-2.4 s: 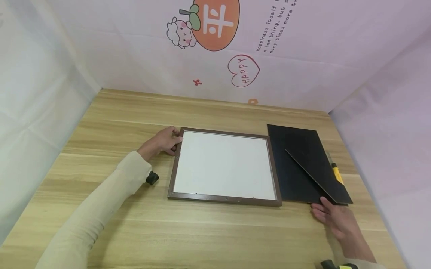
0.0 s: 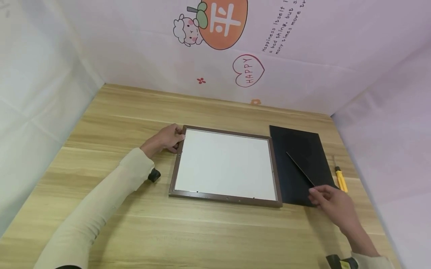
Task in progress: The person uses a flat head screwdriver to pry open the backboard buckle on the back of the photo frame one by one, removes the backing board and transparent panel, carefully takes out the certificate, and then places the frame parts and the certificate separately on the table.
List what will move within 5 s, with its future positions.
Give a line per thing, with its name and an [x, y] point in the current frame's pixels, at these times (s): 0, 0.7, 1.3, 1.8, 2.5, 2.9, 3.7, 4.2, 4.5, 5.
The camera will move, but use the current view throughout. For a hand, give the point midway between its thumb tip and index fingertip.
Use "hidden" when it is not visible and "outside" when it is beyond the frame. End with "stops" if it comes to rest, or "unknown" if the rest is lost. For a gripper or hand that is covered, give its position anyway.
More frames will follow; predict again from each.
right hand: [313, 191] [268, 176] [262, 178] [260, 180] [258, 182] [260, 182] [261, 181] [261, 181] [258, 179] [252, 181]

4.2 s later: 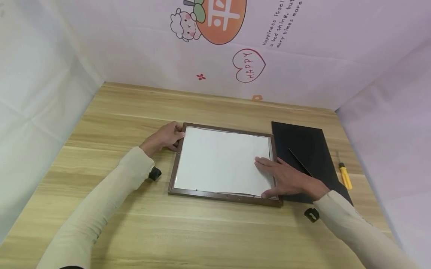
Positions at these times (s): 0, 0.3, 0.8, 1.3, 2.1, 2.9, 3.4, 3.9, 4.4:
right hand: [262, 179] [259, 177] [253, 179] [251, 180] [252, 185] [256, 192] [263, 194] [271, 194] [284, 177]

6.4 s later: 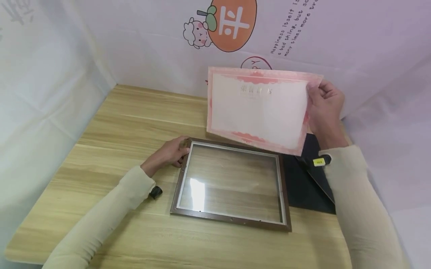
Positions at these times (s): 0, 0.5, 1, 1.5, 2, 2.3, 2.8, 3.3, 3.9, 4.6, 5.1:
pink-bordered certificate: [260, 110] [250, 108] [242, 115] [240, 120] [238, 121] [237, 124] stops
right hand: [310, 82] [293, 85] [286, 93] [282, 99] [275, 113] [273, 126] [274, 130] [276, 131] [277, 131] [277, 132] [281, 129]

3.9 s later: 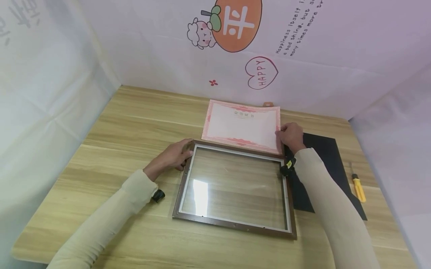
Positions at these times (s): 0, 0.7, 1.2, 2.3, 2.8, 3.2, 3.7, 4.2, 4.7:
right hand: [282, 133] [282, 133] [286, 131] [223, 191] [220, 193] [219, 196] [221, 200] [223, 203] [233, 210]

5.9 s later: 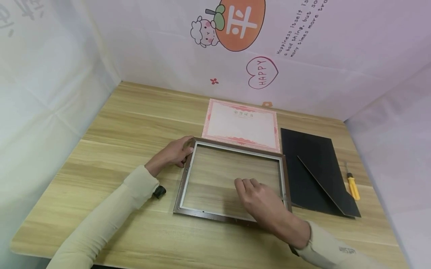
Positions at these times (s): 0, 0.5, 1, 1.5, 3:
transparent panel: [232, 170] [231, 179] [232, 186] [232, 190] hidden
right hand: [247, 187] [242, 201] [242, 214] [252, 223] unknown

